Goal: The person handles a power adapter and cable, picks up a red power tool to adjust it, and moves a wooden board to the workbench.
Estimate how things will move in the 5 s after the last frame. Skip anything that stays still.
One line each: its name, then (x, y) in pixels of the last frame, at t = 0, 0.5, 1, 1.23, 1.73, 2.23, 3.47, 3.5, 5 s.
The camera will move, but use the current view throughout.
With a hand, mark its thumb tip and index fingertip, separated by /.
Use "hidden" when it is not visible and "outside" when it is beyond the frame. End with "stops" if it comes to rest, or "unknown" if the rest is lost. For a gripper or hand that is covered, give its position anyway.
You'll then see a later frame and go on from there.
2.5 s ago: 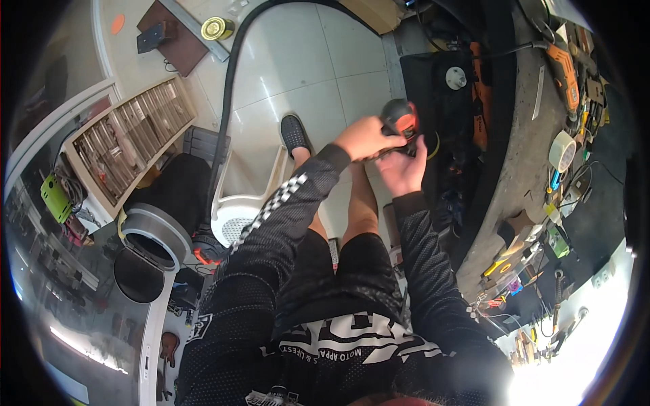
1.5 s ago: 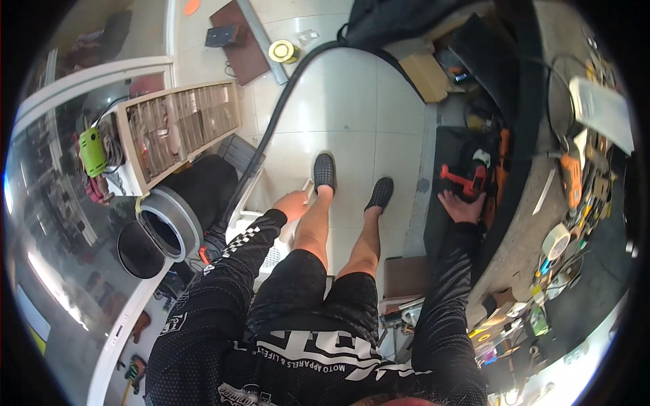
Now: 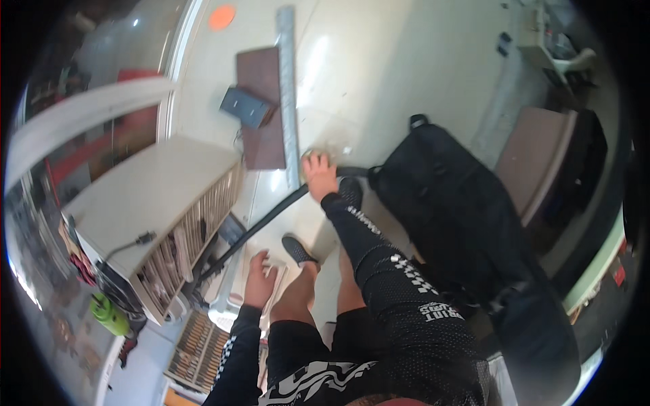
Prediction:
yellow-labelled tin can: (316, 162) (434, 119) (510, 73) (514, 69) (513, 74) (526, 77) stops
black power adapter box with cable: (248, 107) (248, 107) (248, 107) (248, 107) (248, 107) (248, 107) (248, 107) (248, 107) (267, 96)
left hand: (274, 269)/(264, 251) (231, 202)/(223, 182) outside outside outside outside outside outside (282, 79)/(283, 112)
right hand: (309, 171)/(304, 155) (423, 136)/(448, 112) (506, 77)/(529, 85) (508, 69)/(527, 81) (510, 77)/(528, 89) (485, 63)/(479, 64) (219, 48)/(215, 75) (222, 56)/(217, 86) (243, 71)/(229, 74)

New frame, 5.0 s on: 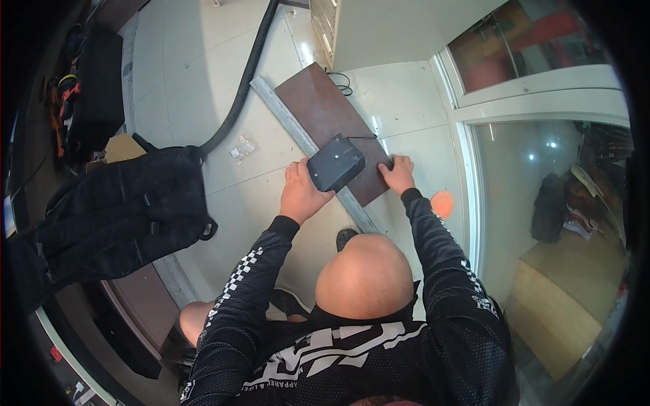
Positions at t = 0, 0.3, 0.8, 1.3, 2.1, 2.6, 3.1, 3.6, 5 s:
black power adapter box with cable: (336, 163) (338, 169) (340, 138) (228, 141) (186, 221) (191, 228) (142, 240) (171, 199) (419, 89)
dark brown wooden board: (332, 130) (334, 133) (353, 161) (379, 204) (382, 204) (382, 203) (386, 193) stops
left hand: (331, 192)/(308, 159) (335, 197)/(307, 166) (336, 170)/(296, 136) (240, 211)/(167, 156) (204, 265)/(148, 229) (205, 274)/(146, 231) (166, 300)/(111, 246) (193, 222)/(151, 207) (302, 224)/(294, 196)
right hand: (383, 165)/(396, 154) (369, 159)/(381, 157) (375, 197)/(382, 187) (407, 248)/(414, 242) (421, 231)/(423, 220) (421, 226)/(422, 220) (287, 165)/(281, 153) (273, 287)/(253, 294) (425, 82)/(410, 83)

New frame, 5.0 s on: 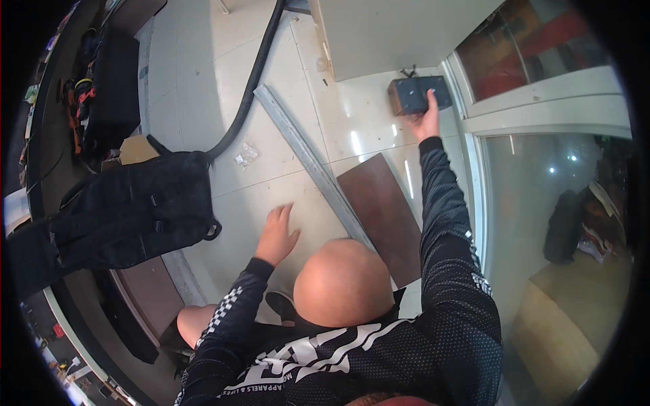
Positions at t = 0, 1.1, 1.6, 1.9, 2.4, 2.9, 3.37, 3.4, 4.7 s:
long grey metal bar: (314, 165) (299, 158) (278, 156) (186, 145) (106, 323) outside outside outside outside
left hand: (294, 233)/(286, 206) (225, 266)/(216, 252) (245, 307)/(239, 297) (238, 312)/(231, 302) (178, 358)/(158, 352) outside outside outside outside
right hand: (424, 88)/(410, 89) (309, 172)/(319, 149) (309, 171)/(316, 151) (243, 161)/(240, 136) (195, 327)/(170, 323) (227, 366)/(220, 367) (229, 287)/(229, 294) (229, 282)/(229, 289) (262, 248)/(261, 242)

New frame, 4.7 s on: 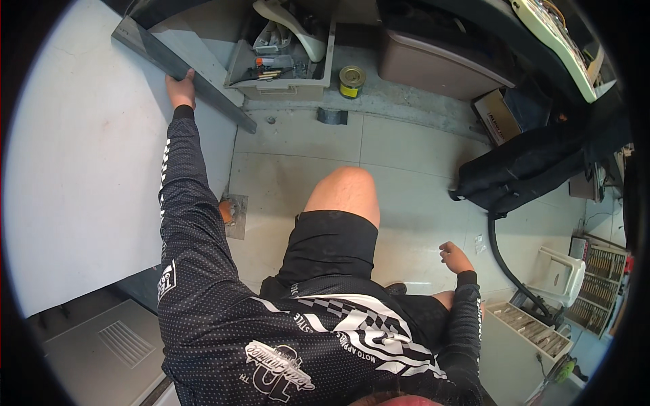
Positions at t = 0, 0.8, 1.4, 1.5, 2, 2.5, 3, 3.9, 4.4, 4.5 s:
dark brown wooden board: hidden hidden (413, 317) (415, 316) (415, 305) (418, 288) (417, 275) (562, 370) hidden hidden
long grey metal bar: (185, 75) (201, 85) stops
left hand: (192, 68)/(179, 67) (376, 128)/(375, 118) (365, 211)/(368, 202) (373, 205)/(376, 195) (376, 210)/(376, 201) (379, 214)/(380, 205) (389, 221)/(390, 212) (576, 350)/(591, 331) unknown
right hand: (442, 254)/(441, 249) (484, 241)/(484, 234) (410, 308)/(415, 329) (410, 307)/(416, 330) (410, 302)/(411, 319) (414, 281)/(426, 285) (401, 306)/(403, 299) (524, 373)/(548, 343) (589, 317)/(586, 306) (607, 299)/(605, 282)

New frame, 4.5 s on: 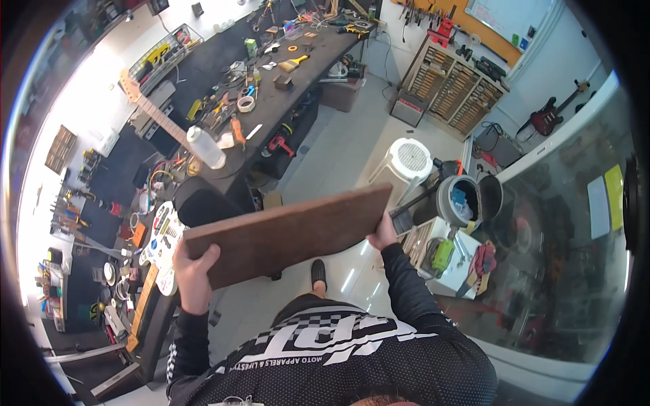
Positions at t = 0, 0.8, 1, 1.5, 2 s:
dark brown wooden board: (289, 234) (347, 99) (341, 84) (325, 68) (315, 56)
left hand: (216, 246)/(208, 231) (301, 115)/(299, 119) (305, 103)/(301, 109) (304, 81)/(296, 89) (294, 69)/(286, 76)
right hand: (382, 202)/(366, 198) (389, 73)/(389, 79) (374, 59)/(376, 61) (345, 48)/(349, 48) (330, 41)/(328, 44)

